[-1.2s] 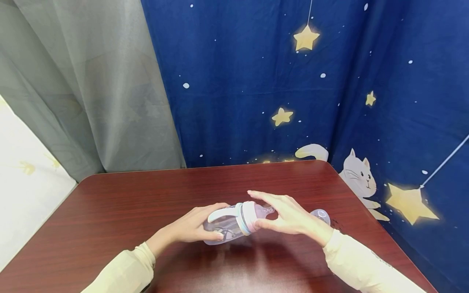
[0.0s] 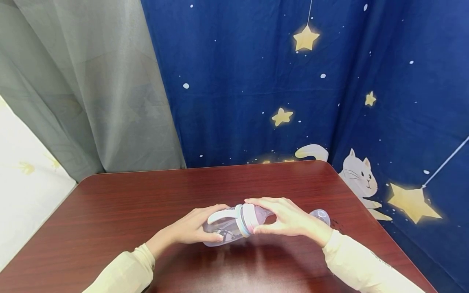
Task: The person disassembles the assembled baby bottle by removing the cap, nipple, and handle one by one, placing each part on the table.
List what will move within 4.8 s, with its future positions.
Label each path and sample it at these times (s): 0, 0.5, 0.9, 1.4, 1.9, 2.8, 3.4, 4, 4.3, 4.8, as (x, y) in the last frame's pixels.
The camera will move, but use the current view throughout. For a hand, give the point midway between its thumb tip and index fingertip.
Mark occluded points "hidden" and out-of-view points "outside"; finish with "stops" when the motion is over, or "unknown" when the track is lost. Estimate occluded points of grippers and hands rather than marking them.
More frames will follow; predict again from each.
pink nipple collar with straw: (254, 217) (254, 217) (255, 220) (256, 220) (256, 221) (257, 221) (257, 220) (263, 212) (265, 205) (269, 196)
right hand: (246, 216) (247, 218) (248, 220) (249, 223) (249, 225) (248, 223) (248, 224) (254, 215) (256, 209) (260, 199)

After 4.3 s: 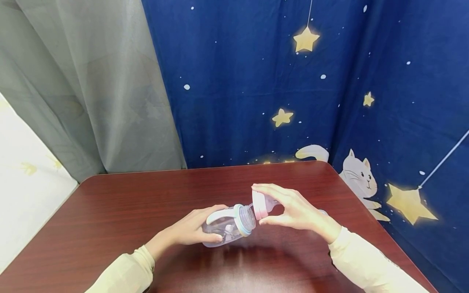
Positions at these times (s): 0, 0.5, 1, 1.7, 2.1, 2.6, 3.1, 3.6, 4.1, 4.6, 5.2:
pink nipple collar with straw: (262, 203) (266, 195) (270, 184) (274, 173) (279, 167) (286, 161) (297, 159) (303, 163) (306, 169) (308, 177) (305, 187)
right hand: (254, 207) (257, 197) (260, 189) (265, 175) (270, 168) (278, 161) (288, 160) (293, 164) (298, 172) (298, 178) (295, 188)

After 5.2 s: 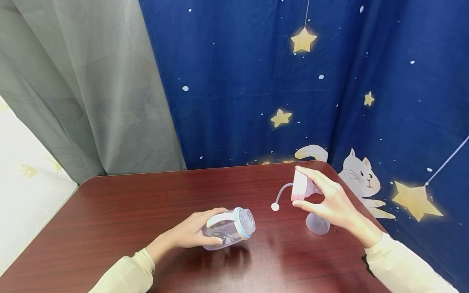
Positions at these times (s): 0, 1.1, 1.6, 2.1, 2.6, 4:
pink nipple collar with straw: (303, 186) (301, 201) (302, 206) (301, 212) (299, 219) (306, 239)
right hand: (293, 188) (291, 202) (292, 207) (291, 212) (289, 219) (296, 241)

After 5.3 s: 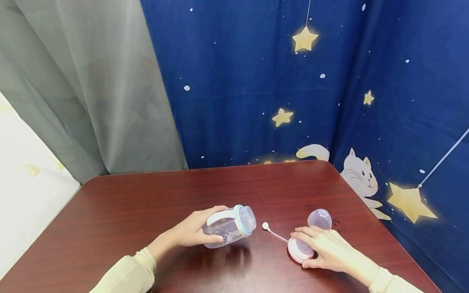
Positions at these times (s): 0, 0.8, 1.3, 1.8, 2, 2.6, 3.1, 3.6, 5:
white bottle handle ring: (236, 216) (236, 216) (236, 216) (236, 216) (236, 216) (236, 216) (236, 215) (236, 216) (252, 206)
right hand: (293, 252) (285, 244) (265, 222) (251, 222) (249, 224) (248, 229) (247, 231) (247, 228) (262, 215)

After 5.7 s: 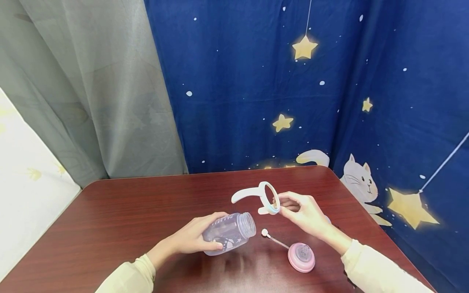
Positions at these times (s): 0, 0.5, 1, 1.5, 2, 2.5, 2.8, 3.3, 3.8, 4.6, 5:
white bottle handle ring: (262, 196) (264, 185) (264, 177) (262, 172) (262, 169) (257, 168) (253, 168) (250, 171) (246, 172) (243, 177) (240, 179)
right hand: (271, 206) (274, 197) (274, 189) (272, 185) (271, 180) (266, 179) (263, 180) (261, 182) (257, 183) (253, 186) (249, 189)

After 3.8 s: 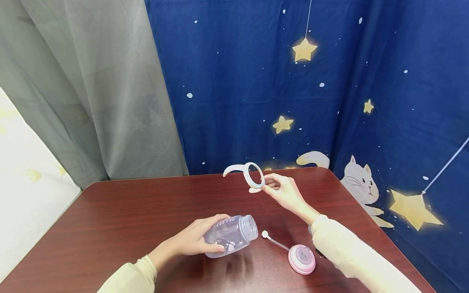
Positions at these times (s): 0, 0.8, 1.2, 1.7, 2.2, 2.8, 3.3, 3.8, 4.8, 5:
white bottle handle ring: (247, 173) (243, 178) (240, 181) (238, 183) (238, 187) (238, 194) (238, 199) (240, 202) stops
right hand: (258, 184) (253, 188) (250, 190) (249, 193) (248, 199) (248, 207) (248, 211) stops

